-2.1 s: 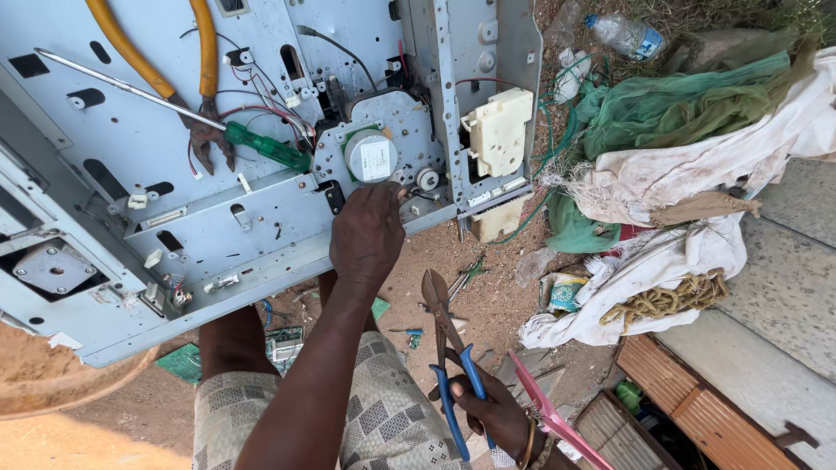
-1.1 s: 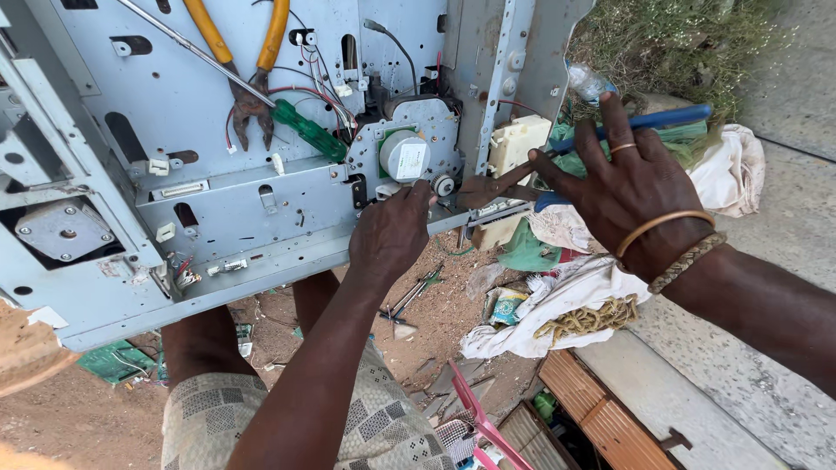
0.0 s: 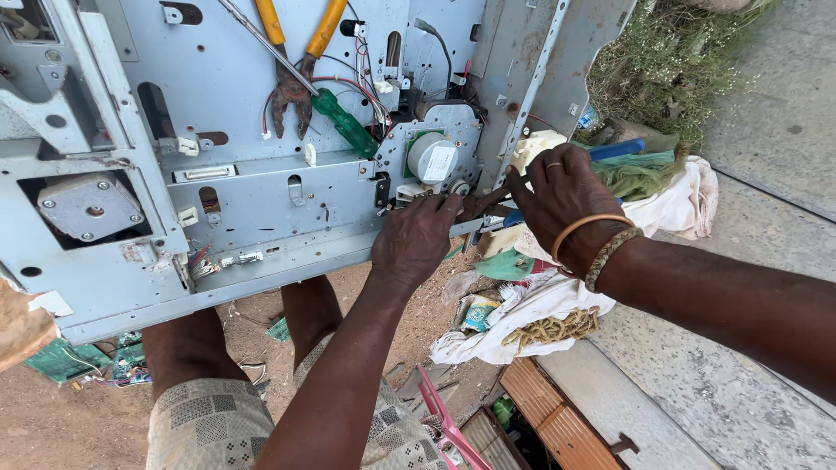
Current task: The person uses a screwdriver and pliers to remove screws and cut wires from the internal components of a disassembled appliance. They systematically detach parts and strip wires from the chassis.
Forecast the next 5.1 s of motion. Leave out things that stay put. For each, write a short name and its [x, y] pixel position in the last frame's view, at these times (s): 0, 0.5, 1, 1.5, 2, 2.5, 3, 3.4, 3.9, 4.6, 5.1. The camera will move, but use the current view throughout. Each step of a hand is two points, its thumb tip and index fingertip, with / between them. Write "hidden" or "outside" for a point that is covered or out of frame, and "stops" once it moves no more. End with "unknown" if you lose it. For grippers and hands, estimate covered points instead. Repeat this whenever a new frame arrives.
blue-handled metal snips: [525, 185] [527, 206] [481, 304] [470, 356] [485, 321] [483, 227] [477, 219] [463, 233] [511, 235] [546, 3] outside
green-handled screwdriver: [298, 76] [298, 76] [298, 76] [298, 76] [298, 76] [298, 76] [298, 76] [298, 76] [298, 76] [298, 76] [311, 103]
bundle of red, white and black wires: [367, 91] [367, 91] [367, 91] [367, 91] [367, 91] [367, 91] [367, 91] [367, 91] [367, 91] [374, 95] [370, 127]
left hand: [439, 226]/[453, 198] [440, 202]/[432, 203] unknown
right hand: [543, 212]/[518, 166] [560, 214]/[536, 189] [471, 347]/[475, 316] [485, 408]/[462, 375] [507, 369]/[497, 316] [523, 254]/[486, 216] [523, 234]/[479, 204] [506, 256]/[481, 210] [511, 263]/[540, 218] [532, 0]/outside [531, 5]/outside

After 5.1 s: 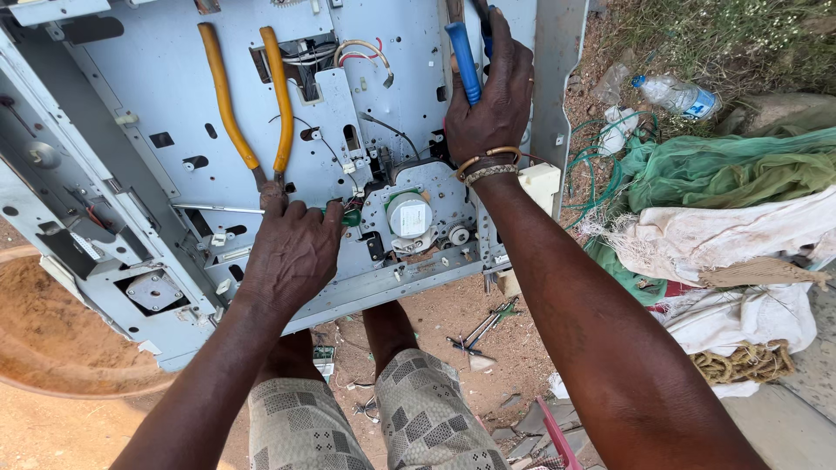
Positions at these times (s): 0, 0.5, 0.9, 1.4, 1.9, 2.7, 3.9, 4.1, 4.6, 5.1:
blue-handled metal snips: [466, 33] [467, 34] [463, 40] [460, 56] [459, 82] [469, 88] [480, 113] [519, 187] [402, 324] [367, 303]
green-handled screwdriver: [266, 211] [244, 225] stops
bundle of red, white and black wires: [347, 202] [358, 218] [358, 221] [346, 205] [353, 206] [344, 211] [336, 211] [332, 206] [332, 213] [331, 221]
left hand: [329, 231]/[324, 222] [361, 240]/[347, 265] [347, 241]/[352, 261] [322, 207]/[323, 202] [330, 200]/[332, 192] [351, 212]/[342, 238] [337, 223]/[326, 211] [323, 224]/[320, 211] [314, 229]/[304, 218] [315, 223]/[309, 212]
right hand: [459, 64]/[499, 11] [458, 66]/[496, 14] [460, 72]/[493, 17] [451, 74]/[482, 30] [449, 75]/[474, 55] [453, 71]/[475, 67] [470, 93]/[488, 95] [465, 242]/[483, 196] [391, 395]/[395, 344] [369, 358]/[365, 320]

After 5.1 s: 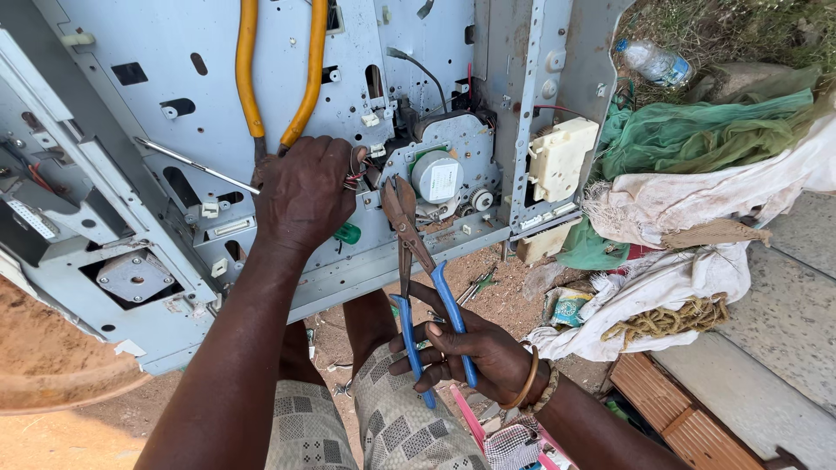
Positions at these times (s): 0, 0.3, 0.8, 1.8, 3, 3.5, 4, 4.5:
blue-handled metal snips: [418, 268] [411, 258] [421, 244] [466, 272] [432, 242] [425, 242] [420, 241] [415, 253]
bundle of red, white and black wires: [353, 179] [354, 177] [349, 171] [346, 184] [338, 187] [335, 181] [340, 188] [342, 190]
left hand: [348, 177]/[342, 163] [357, 166]/[340, 166] [359, 158]/[340, 169] [359, 170]/[339, 182] [351, 169]/[337, 180] [351, 169]/[336, 179] [357, 172]/[340, 185] [360, 185]/[346, 186]
right hand: [435, 327]/[410, 288] [430, 313]/[404, 280] [450, 289]/[424, 276] [477, 343]/[458, 295] [482, 310]/[450, 256] [481, 323]/[436, 273] [436, 275]/[427, 297] [432, 309]/[419, 282]

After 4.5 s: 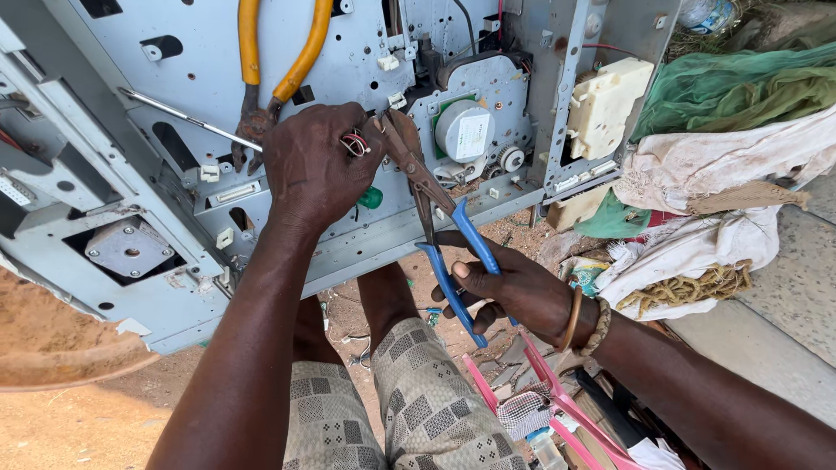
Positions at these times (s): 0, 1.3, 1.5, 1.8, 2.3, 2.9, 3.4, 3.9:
blue-handled metal snips: [436, 214] [484, 304] [480, 297] [483, 322] [433, 321] [622, 173] [611, 126] [601, 28]
left hand: [375, 137]/[360, 139] [211, 397]/[205, 413] [259, 390]/[228, 378] [235, 375]/[223, 358] [408, 371]/[395, 353] [583, 245]/[532, 226] [479, 29]/[478, 0] [453, 14]/[464, 3]
right hand: [458, 273]/[440, 246] [487, 351]/[467, 348] [488, 343]/[465, 343] [475, 383]/[453, 348] [448, 390]/[438, 366] [718, 271]/[602, 173] [665, 221]/[583, 110] [653, 119]/[610, 1]

